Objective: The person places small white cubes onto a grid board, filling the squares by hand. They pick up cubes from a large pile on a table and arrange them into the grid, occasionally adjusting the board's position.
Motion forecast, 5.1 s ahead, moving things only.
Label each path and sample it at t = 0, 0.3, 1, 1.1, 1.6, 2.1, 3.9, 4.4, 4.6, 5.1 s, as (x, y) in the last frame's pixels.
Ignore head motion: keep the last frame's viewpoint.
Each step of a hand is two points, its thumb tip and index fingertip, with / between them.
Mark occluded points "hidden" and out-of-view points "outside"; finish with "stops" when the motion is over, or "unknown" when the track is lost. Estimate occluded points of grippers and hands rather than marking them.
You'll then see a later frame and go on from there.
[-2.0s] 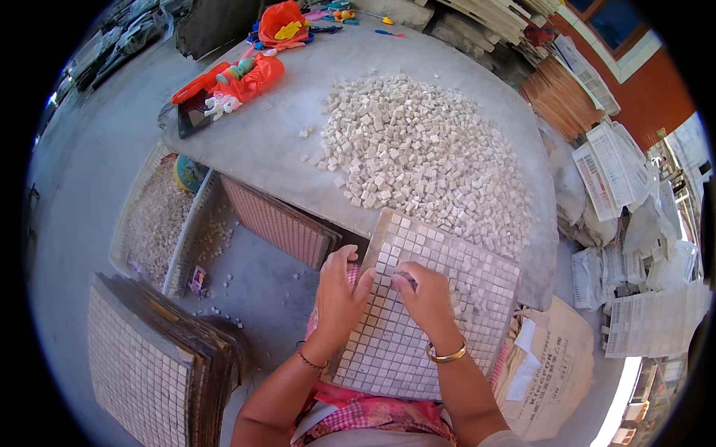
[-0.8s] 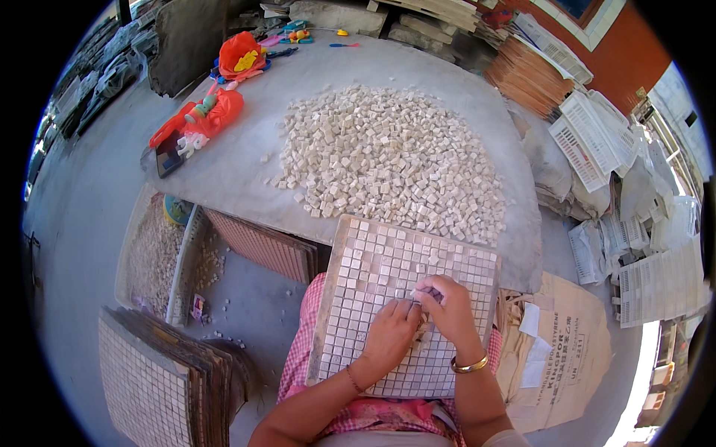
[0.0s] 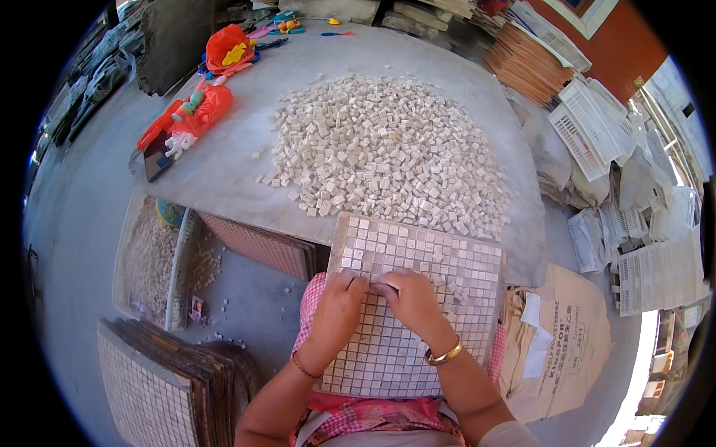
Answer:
handful of small white cubes: (383, 289) (439, 295) (422, 296) (407, 286) (436, 286) (428, 280) (466, 297) (460, 310) (457, 310) (429, 287)
left hand: (361, 292)/(363, 285) (357, 289)/(359, 286) (378, 319)/(375, 280) (378, 319)/(372, 280) (383, 327)/(374, 283) (397, 316)/(388, 275) (444, 305)/(450, 291) (347, 300)/(345, 290) (352, 286)/(352, 276) (365, 275)/(368, 264)
right hand: (380, 288)/(383, 285) (432, 292)/(433, 289) (416, 303)/(423, 292) (402, 293)/(409, 282) (428, 293)/(432, 279) (425, 286)/(430, 276) (458, 301)/(459, 292) (456, 316)/(456, 303) (455, 318)/(455, 305) (417, 295)/(422, 279)

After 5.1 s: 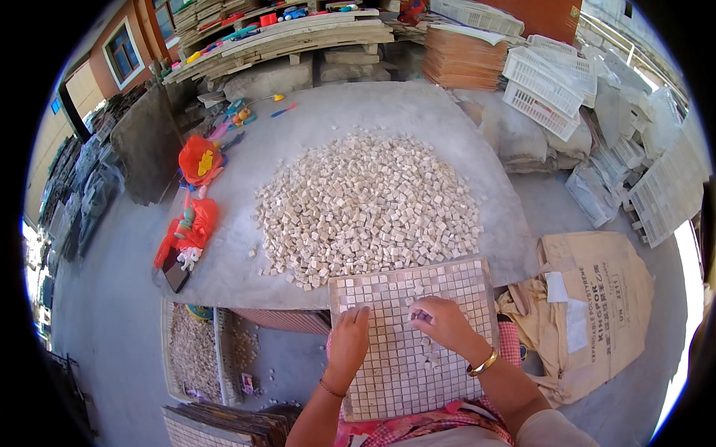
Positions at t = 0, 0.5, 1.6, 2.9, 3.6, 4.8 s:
handful of small white cubes: (421, 316) (392, 304) (441, 350) (430, 358) (427, 338) (452, 293)
left hand: (367, 321)/(366, 312) (358, 338)/(352, 325) (416, 350)/(421, 342) (422, 340)/(418, 340) (411, 352)/(410, 347) (349, 314)/(349, 302)
right hand: (412, 326)/(412, 312) (385, 312)/(388, 300) (438, 355)/(440, 344) (429, 362)/(429, 354) (421, 346)/(423, 335) (442, 295)/(442, 288)

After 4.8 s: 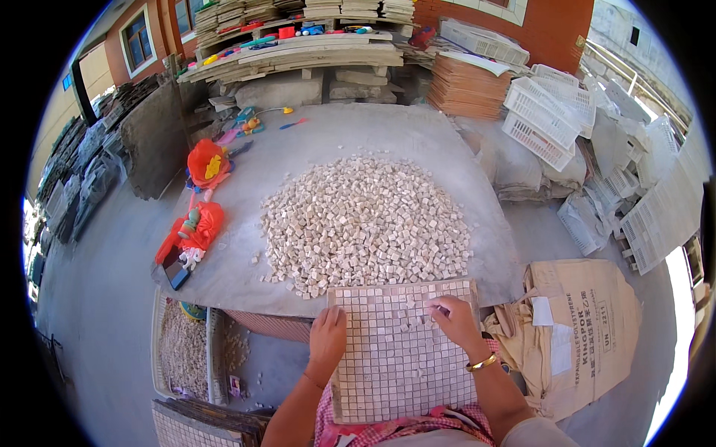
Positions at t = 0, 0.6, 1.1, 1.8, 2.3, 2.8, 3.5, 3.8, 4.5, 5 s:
handful of small white cubes: (439, 310) (411, 320) (404, 307) (415, 293) (406, 309) (398, 303) (396, 311) (406, 315) (413, 304) (398, 307)
left hand: (341, 324)/(342, 313) (305, 364)/(305, 361) (332, 387)/(340, 387) (334, 384)/(344, 383) (313, 377)/(325, 374) (282, 365)/(284, 366) (396, 364)/(388, 336) (391, 359)/(387, 334) (394, 328)/(397, 326) (387, 328)/(391, 310)
right hand: (430, 311)/(430, 304) (411, 326)/(409, 318) (398, 312)/(399, 303) (407, 298)/(405, 292) (403, 315)/(403, 306) (396, 312)/(395, 306) (395, 317)/(395, 316) (406, 320)/(407, 321) (411, 308)/(413, 302) (397, 315)/(400, 310)

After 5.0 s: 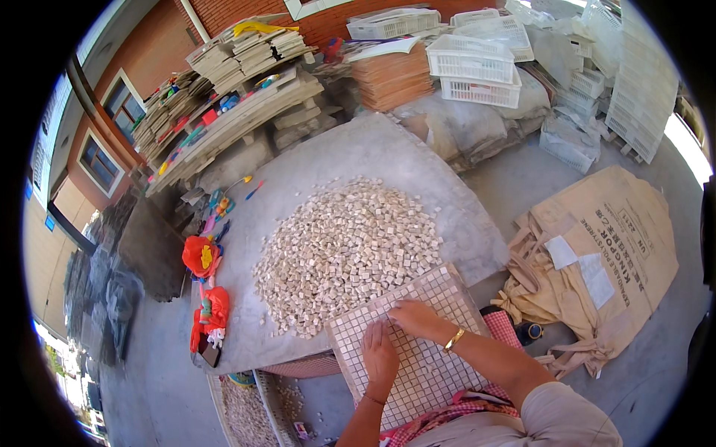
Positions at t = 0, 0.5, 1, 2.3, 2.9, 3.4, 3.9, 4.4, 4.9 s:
handful of small white cubes: (394, 316) (415, 320) (407, 310) (432, 317) (430, 352) (435, 364) (406, 326) (380, 302) (411, 298)
left hand: (389, 339)/(385, 322) (405, 344)/(391, 324) (400, 343)/(392, 326) (402, 344)/(400, 338) (399, 337)/(396, 331) (365, 307)/(364, 306) (365, 309)/(365, 306) (372, 310)/(372, 307) (383, 313)/(378, 296)
right hand: (394, 324)/(396, 318) (414, 328)/(415, 321) (411, 314)/(412, 315) (433, 326)/(436, 325) (432, 363)/(427, 352) (435, 373)/(430, 366) (405, 332)/(403, 326) (383, 305)/(380, 304) (408, 304)/(405, 297)

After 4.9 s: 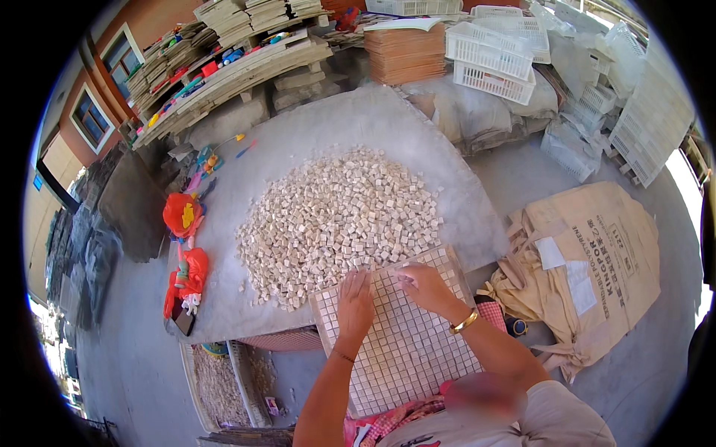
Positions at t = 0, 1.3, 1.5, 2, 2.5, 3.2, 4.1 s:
left hand: (372, 292)/(368, 273) (390, 329)/(370, 302) stops
right hand: (400, 284)/(398, 277) (410, 283)/(404, 272) (408, 278)/(402, 269) (406, 276)/(404, 273) (394, 241)/(390, 232) (393, 243)/(395, 243) (412, 258)/(409, 257)

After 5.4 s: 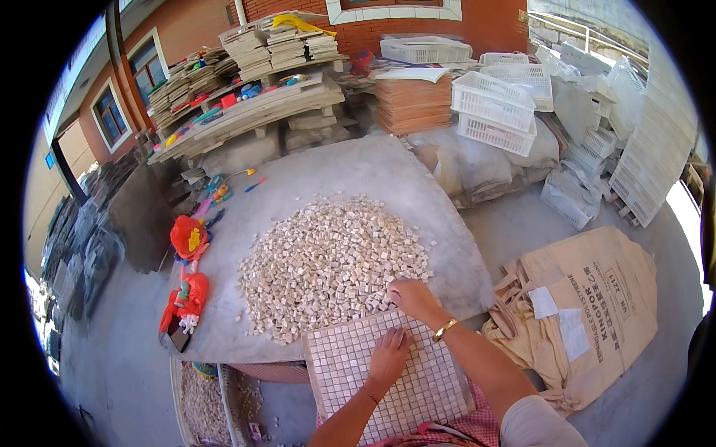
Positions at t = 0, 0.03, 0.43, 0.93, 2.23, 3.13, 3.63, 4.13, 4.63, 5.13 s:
left hand: (403, 347)/(406, 336) (403, 348)/(406, 335) (387, 317)/(387, 302) (365, 284)/(366, 278) (412, 350)/(413, 343) (431, 367)/(414, 340) (431, 377)/(413, 348) (428, 380)/(411, 351) (432, 385)/(417, 355) (414, 385)/(402, 358)
right hand: (392, 292)/(393, 291) (389, 287)/(390, 285) (395, 273)/(393, 271) (436, 309)/(436, 307) (437, 312)/(441, 313) (410, 266)/(407, 268) (444, 327)/(444, 322) (443, 334)/(444, 332) (459, 329)/(457, 326) (427, 356)/(427, 353)

